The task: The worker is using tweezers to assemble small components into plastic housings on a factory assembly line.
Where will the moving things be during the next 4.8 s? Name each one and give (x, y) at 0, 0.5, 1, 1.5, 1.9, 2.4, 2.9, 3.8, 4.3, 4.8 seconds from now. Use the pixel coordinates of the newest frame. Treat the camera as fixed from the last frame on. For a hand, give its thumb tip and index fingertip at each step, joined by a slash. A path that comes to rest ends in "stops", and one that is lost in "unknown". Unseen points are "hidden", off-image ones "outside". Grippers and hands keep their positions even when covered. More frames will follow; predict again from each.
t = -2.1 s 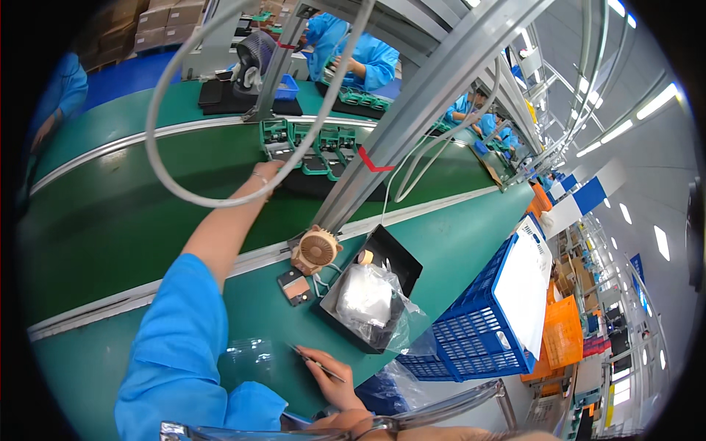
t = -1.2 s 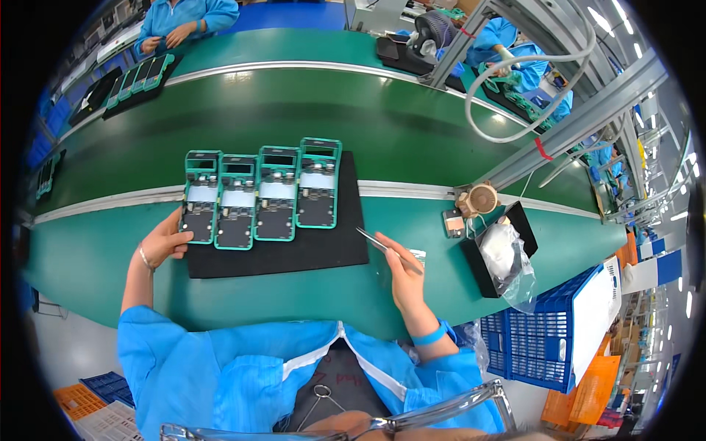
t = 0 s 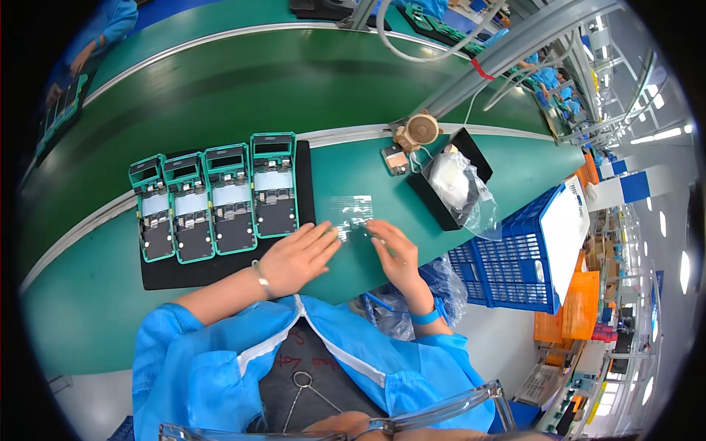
metal tweezers: (375, 234) (360, 227) (347, 218) (359, 229) (350, 238) (350, 236) (287, 188) (277, 187) stops
clear plastic sheet of small parts: (351, 217) (351, 217) (342, 206) (333, 206) (345, 225) stops
left hand: (318, 269)/(335, 241) (331, 281)/(343, 244) (330, 282)/(344, 246) (337, 274)/(343, 238) (325, 289)/(339, 263) (324, 286)/(336, 257) (266, 220)/(267, 191) (268, 219)/(267, 192) unknown
right hand: (375, 239)/(371, 227) (364, 241)/(360, 230) (356, 235)/(348, 223) (364, 244)/(357, 233) (362, 256)/(357, 245) (360, 253)/(354, 242) (305, 206)/(293, 194) (296, 206)/(281, 193) stops

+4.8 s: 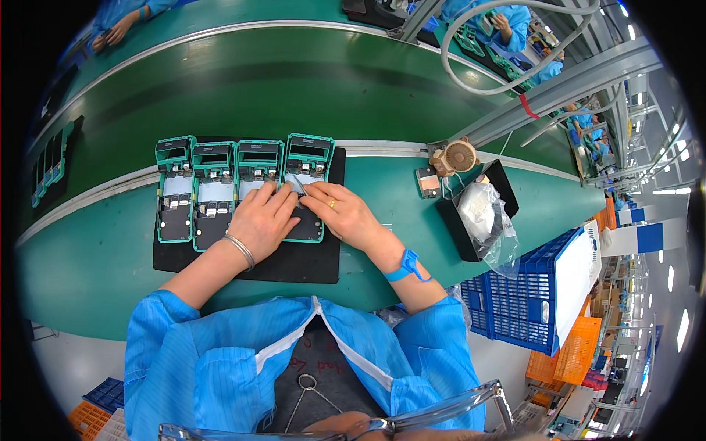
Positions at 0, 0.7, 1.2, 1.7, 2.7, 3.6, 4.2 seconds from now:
metal tweezers: (302, 189) (344, 194) (371, 250) (317, 222) (259, 195) (351, 211) (373, 250)
left hand: (293, 221)/(293, 194) (294, 220)/(297, 196) (336, 293)/(359, 271) (278, 244)/(285, 223) unknown
right hand: (319, 214)/(306, 198) (353, 221)/(343, 208) (379, 271)/(375, 259) (331, 241)/(320, 227) (279, 217)/(261, 203) (353, 228)/(347, 215) (376, 265)/(373, 254)

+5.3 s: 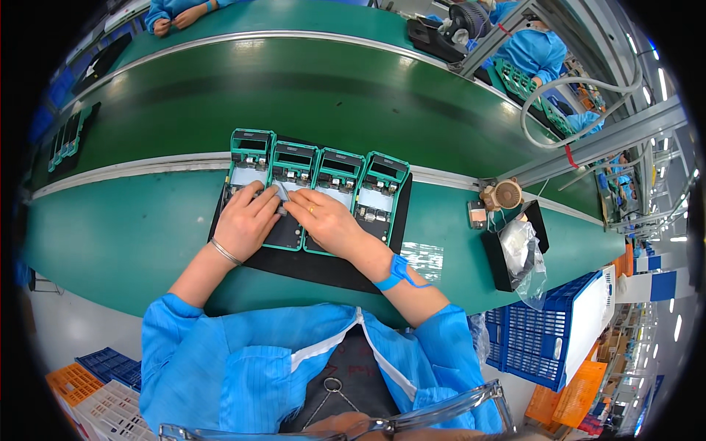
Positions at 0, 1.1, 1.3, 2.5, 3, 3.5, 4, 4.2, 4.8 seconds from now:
metal tweezers: (286, 196) (423, 254) (424, 268) (249, 183) (247, 183) (249, 183) (434, 234) (430, 251) (426, 272)
black tray with four green housings: (312, 207) (312, 207) (312, 207) (312, 207) (312, 207) (312, 207) (306, 208) (307, 208) (171, 39)
left hand: (274, 217)/(277, 197) (320, 252)/(331, 228) (379, 304)/(406, 283) (236, 201)/(238, 184) (236, 202)/(239, 184) (239, 202)/(241, 186) (302, 280)/(322, 257) (324, 283)/(343, 259) (349, 103)/(352, 94)
right hand: (303, 218)/(289, 203) (422, 267)/(421, 255) (424, 283)/(425, 273) (264, 208)/(249, 192) (260, 206)/(248, 189) (263, 209)/(252, 191) (432, 239)/(429, 227) (431, 257)/(429, 245) (411, 265)/(409, 253)

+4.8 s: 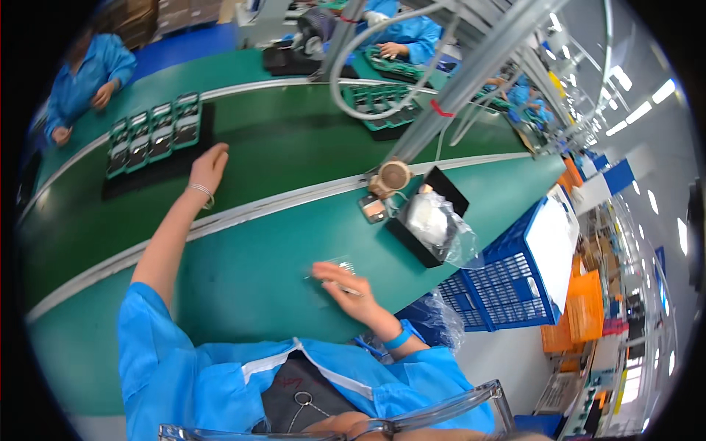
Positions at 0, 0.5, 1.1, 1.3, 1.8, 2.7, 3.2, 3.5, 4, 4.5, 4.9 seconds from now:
metal tweezers: (340, 287) (359, 283) (351, 286) (360, 285) (360, 283) (366, 274) (352, 278) (350, 277) (349, 277) (308, 251) (275, 240)
black tray with four green housings: (387, 108) (387, 108) (375, 106) (379, 111) (255, 170) (229, 254) stops
left hand: (221, 158)/(221, 147) (322, 126)/(321, 131) (346, 107)/(337, 116) (347, 119)/(333, 122) (188, 203)/(185, 187) (157, 267)/(137, 242) (323, 322)/(335, 290) unknown
right hand: (324, 286)/(315, 276) (355, 285)/(347, 276) (354, 292)/(346, 282) (358, 290)/(349, 280) (358, 287)/(351, 277) (358, 272)/(352, 261) (356, 292)/(352, 282) (355, 290)/(351, 281) (357, 294)/(353, 285) (322, 270)/(312, 257) (295, 257)/(280, 246)

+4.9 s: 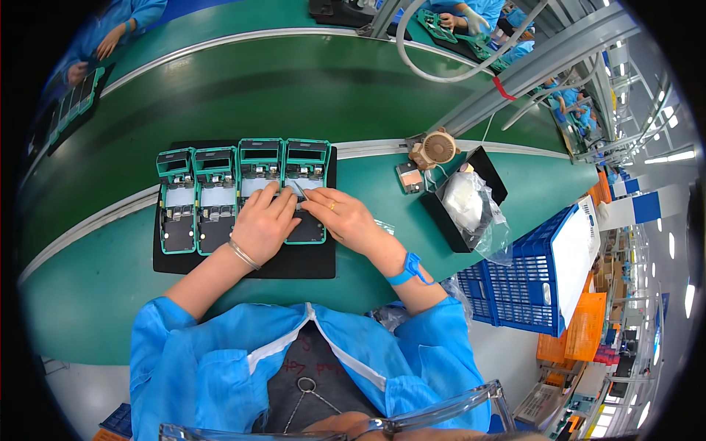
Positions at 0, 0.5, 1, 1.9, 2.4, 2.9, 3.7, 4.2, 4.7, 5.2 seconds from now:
metal tweezers: (302, 194) (302, 192) (368, 212) (350, 214) (262, 193) (260, 191) (374, 235) (375, 240) (284, 215) (217, 200)
left hand: (293, 222)/(294, 196) (292, 222)/(294, 196) (299, 229)/(301, 202) (332, 282)/(347, 253) (252, 214)/(251, 194) (252, 213)/(252, 194) (307, 265)/(319, 237) (343, 287)/(361, 262) (269, 251)/(273, 232) (212, 223)/(211, 203)
right hand: (322, 216)/(307, 202) (319, 217)/(306, 202) (369, 234)/(364, 221) (361, 237)/(352, 224) (284, 212)/(267, 200) (281, 211)/(266, 200) (375, 248)/(372, 238) (381, 259)/(378, 248) (302, 235)/(285, 221) (236, 222)/(220, 209)

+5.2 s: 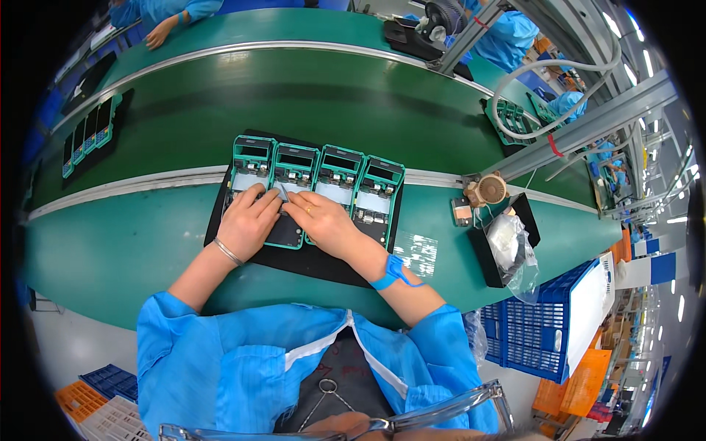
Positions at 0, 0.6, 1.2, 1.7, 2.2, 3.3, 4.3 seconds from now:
metal tweezers: (286, 195) (288, 196) (427, 261) (423, 252) (279, 206) (257, 188) (426, 254)
left hand: (273, 216)/(278, 197) (276, 214)/(281, 198) (353, 264)/(369, 247) (388, 296)/(405, 276) (237, 200)/(240, 186) (242, 204)/(244, 190) (319, 290)/(342, 274)
right hand: (300, 220)/(287, 204) (301, 219)/(290, 204) (428, 272)/(428, 261) (420, 265)/(420, 256) (290, 227)/(280, 213) (273, 215)/(260, 199) (419, 251)/(417, 240)

